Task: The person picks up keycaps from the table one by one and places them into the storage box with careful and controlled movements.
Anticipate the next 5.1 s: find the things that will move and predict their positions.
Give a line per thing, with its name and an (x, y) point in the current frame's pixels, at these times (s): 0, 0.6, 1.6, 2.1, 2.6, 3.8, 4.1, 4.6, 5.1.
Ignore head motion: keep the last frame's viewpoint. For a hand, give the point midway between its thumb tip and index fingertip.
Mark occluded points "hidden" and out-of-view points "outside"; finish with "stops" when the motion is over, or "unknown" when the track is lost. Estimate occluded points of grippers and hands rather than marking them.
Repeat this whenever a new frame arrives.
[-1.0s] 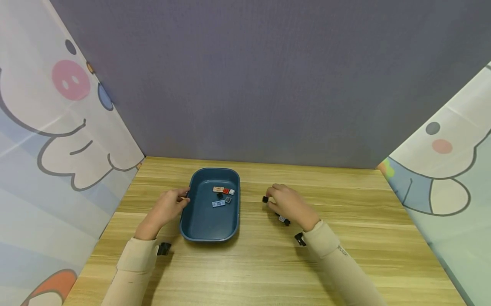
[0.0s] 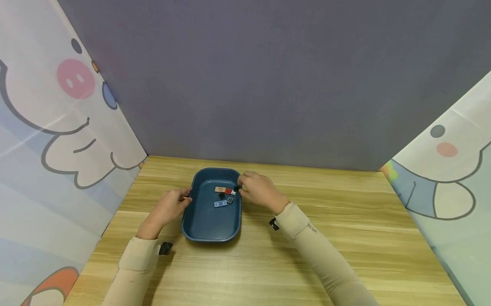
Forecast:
white keycap: (284, 220) (284, 220) (284, 220) (284, 220) (284, 219) (271, 208) (257, 200) (241, 194) (236, 201)
right hand: (238, 191) (249, 193) (280, 211) (286, 226) (287, 227) (274, 213) (260, 205) (243, 198) (237, 195)

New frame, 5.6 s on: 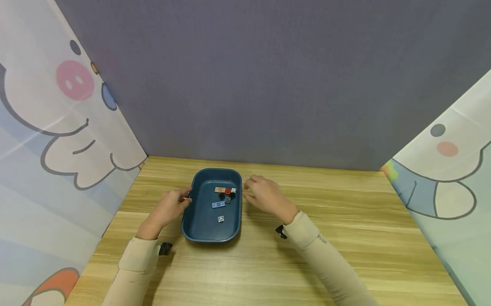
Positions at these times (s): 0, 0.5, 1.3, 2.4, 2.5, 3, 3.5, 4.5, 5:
black keycap: (280, 214) (280, 214) (280, 214) (280, 214) (280, 214) (280, 213) (272, 204) (235, 189) (223, 188)
right hand: (244, 196) (267, 203) (283, 219) (283, 220) (283, 221) (282, 219) (275, 209) (236, 193) (223, 192)

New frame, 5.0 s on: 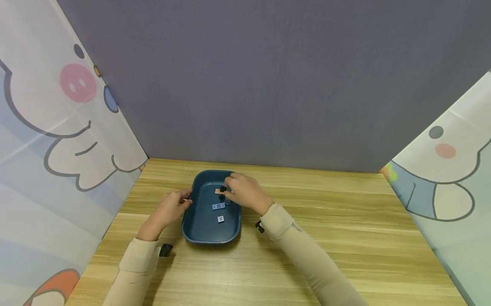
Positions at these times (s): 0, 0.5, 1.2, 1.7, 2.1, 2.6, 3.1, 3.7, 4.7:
black keycap: (223, 189) (210, 200) stops
black keycap: (288, 225) (288, 225) (288, 225) (288, 225) (288, 225) (288, 225) (289, 224) (286, 222) (245, 199)
right hand: (223, 193) (218, 192) (238, 194) (263, 202) (279, 212) (289, 225) (291, 230) (287, 227) (243, 204)

